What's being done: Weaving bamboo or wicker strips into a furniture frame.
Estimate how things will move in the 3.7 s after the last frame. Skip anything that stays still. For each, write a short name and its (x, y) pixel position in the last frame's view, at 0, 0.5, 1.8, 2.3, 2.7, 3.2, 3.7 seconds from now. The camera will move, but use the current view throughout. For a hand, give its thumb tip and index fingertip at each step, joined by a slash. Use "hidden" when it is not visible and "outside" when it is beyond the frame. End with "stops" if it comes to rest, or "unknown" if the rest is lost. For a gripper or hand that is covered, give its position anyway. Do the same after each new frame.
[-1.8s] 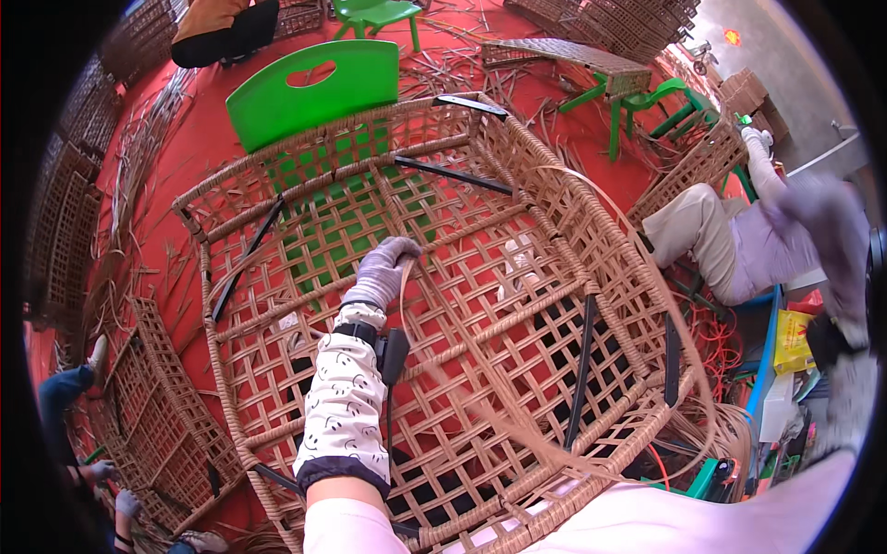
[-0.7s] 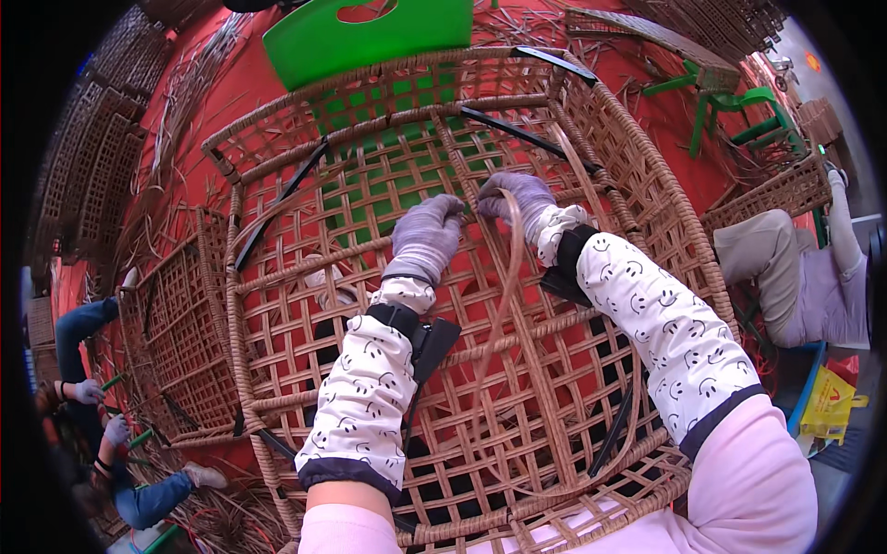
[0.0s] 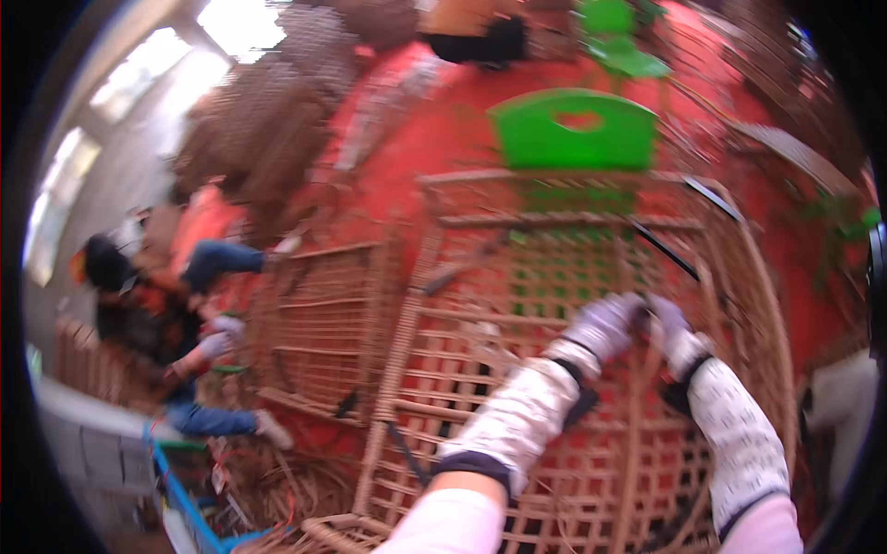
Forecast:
long tan wicker strip: (639, 395) (617, 378) (563, 406) (698, 486) (640, 411) (654, 425) (653, 432)
left hand: (621, 325)/(629, 306) (639, 331)/(640, 325) (583, 323)/(591, 307) (606, 316)/(603, 313) (623, 317)/(629, 317) (623, 324)/(628, 314) (617, 321)/(613, 310)
right hand: (630, 310)/(632, 308) (629, 312)/(635, 310) (612, 327)/(621, 314) (620, 325)/(630, 323) (641, 315)/(632, 332) (637, 333)/(641, 335) (625, 308)/(624, 300)

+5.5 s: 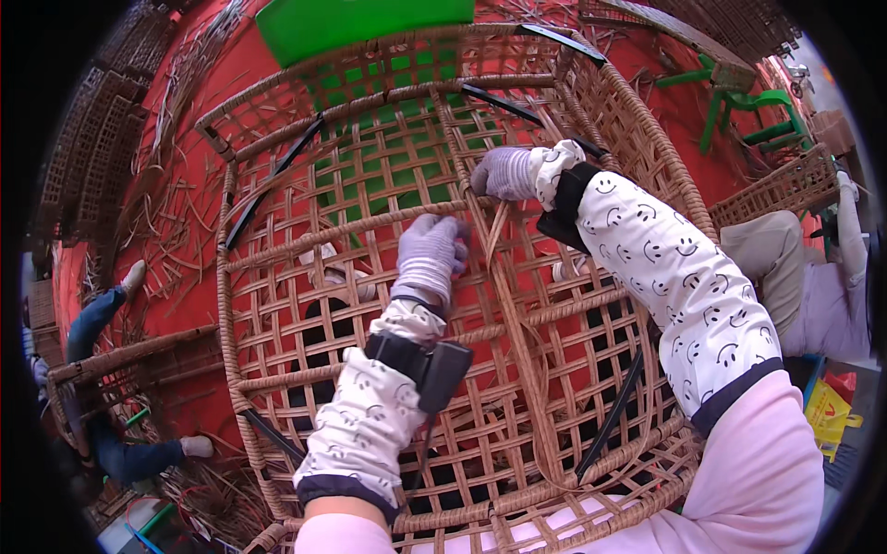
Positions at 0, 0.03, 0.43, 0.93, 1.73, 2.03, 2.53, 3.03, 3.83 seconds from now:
long tan wicker strip: (495, 235) (495, 235) (505, 251) (687, 297) (482, 328) (496, 322) (488, 299) (481, 389) (493, 305)
left hand: (454, 220)/(459, 225) (456, 216)/(460, 218) (468, 210)/(469, 221) (499, 286)/(494, 306) outside/(177, 517) (432, 172)/(417, 185) (461, 191)/(441, 186) (462, 190)/(441, 185) (472, 177)/(468, 173)
right hand: (492, 189)/(484, 193) (493, 190)/(484, 194) (512, 203)/(502, 196) (772, 144)/(759, 121) (448, 417)/(461, 414) (601, 498)/(604, 482) (545, 330)/(552, 322) (485, 206)/(485, 218) (503, 193)/(496, 198)

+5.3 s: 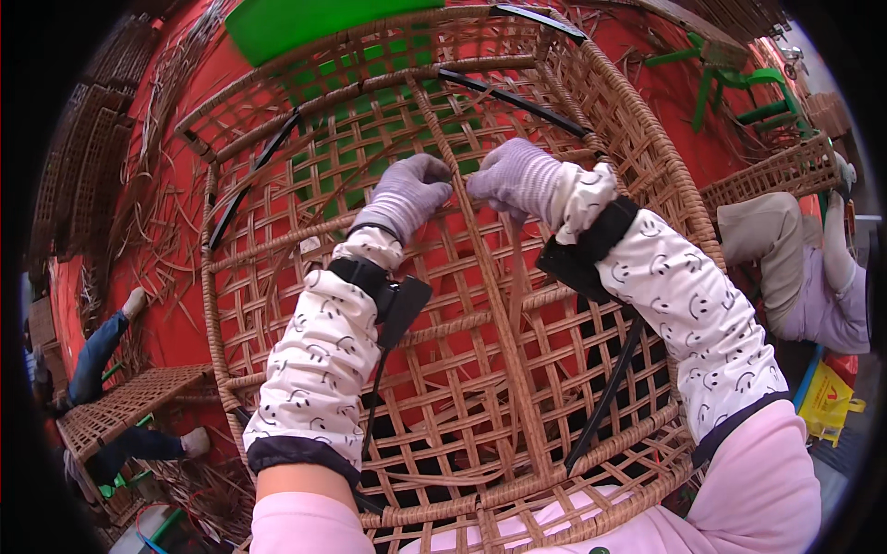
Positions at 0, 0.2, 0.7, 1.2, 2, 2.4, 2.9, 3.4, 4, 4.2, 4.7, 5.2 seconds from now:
long tan wicker strip: (517, 284) (528, 281) (331, 198) (328, 195) (469, 165) (578, 294) (630, 267) (638, 338) (638, 383) (622, 358) (634, 360) (637, 340)
left hand: (450, 188)/(446, 176) (447, 183)/(445, 174) (452, 158)/(447, 162) (449, 153)/(443, 155) (461, 183)/(448, 184) (480, 158)/(466, 179) (488, 169)/(471, 182) (486, 168)/(464, 169) (477, 169)/(463, 183) (452, 176)/(454, 179) (459, 186)/(458, 171) (458, 192)/(457, 174)
right hand: (469, 190)/(484, 197) (481, 192)/(496, 198) (470, 169)/(467, 156) (454, 178)/(450, 164) (535, 165)/(507, 157) (657, 433)/(637, 387) (773, 407)/(773, 391) unknown

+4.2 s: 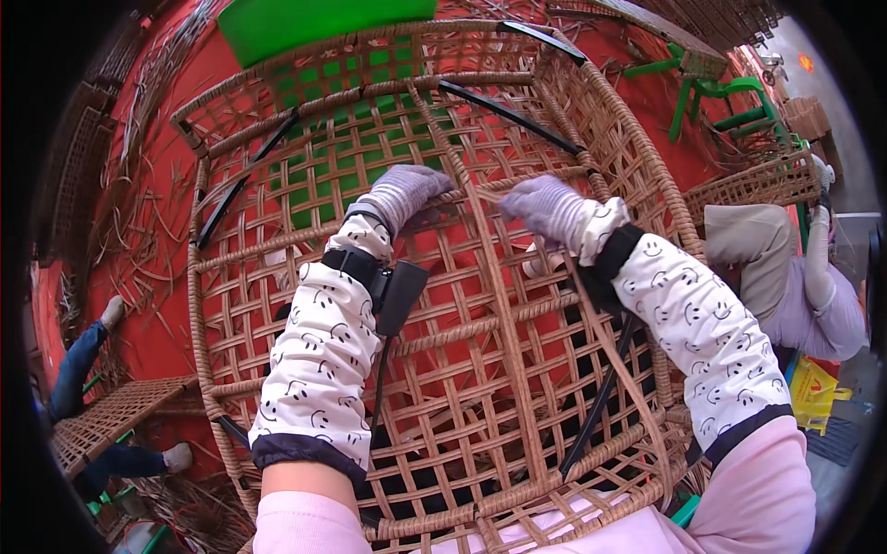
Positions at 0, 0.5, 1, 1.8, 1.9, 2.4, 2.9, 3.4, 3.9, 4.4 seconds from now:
long tan wicker strip: (617, 363) (628, 365) (630, 346) (629, 347) (632, 344) (646, 347) (645, 347) (586, 396) (540, 375) (520, 362)
left hand: (449, 184)/(450, 187) (457, 194)/(455, 180) (456, 200)/(454, 183) (461, 184)/(458, 184) (460, 179)/(457, 184) (458, 201)/(457, 188) (464, 197)/(457, 187) (460, 208)/(452, 203) (462, 210)/(451, 195) (456, 207)/(447, 189)
right hand: (502, 207)/(508, 218) (501, 190)/(515, 195) (492, 174)/(503, 170) (494, 179)/(499, 172) (496, 178)/(504, 173) (503, 181)/(510, 178) (500, 180)/(503, 173) (451, 265)/(450, 258) (446, 230)/(464, 228) (462, 204)/(464, 178)

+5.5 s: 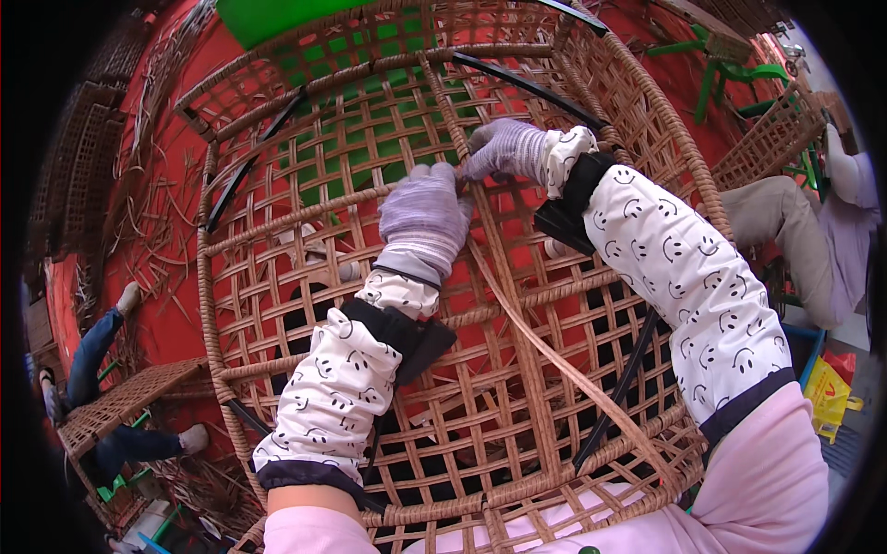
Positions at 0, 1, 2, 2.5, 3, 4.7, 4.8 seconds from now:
long tan wicker strip: (541, 346) (540, 356) (536, 373) (505, 388) (562, 280) (455, 169) (459, 165)
left hand: (464, 201)/(448, 185) (485, 188)/(463, 185) (482, 185)/(485, 170) (481, 189)/(456, 192) (479, 173)/(468, 171) (451, 173)/(436, 198) (451, 180)/(432, 213)
right hand: (463, 178)/(471, 164) (461, 174)/(465, 163) (478, 175)/(479, 188) (448, 164)/(465, 181) (495, 184)/(493, 180) (492, 173)/(481, 154) (497, 170)/(486, 150)

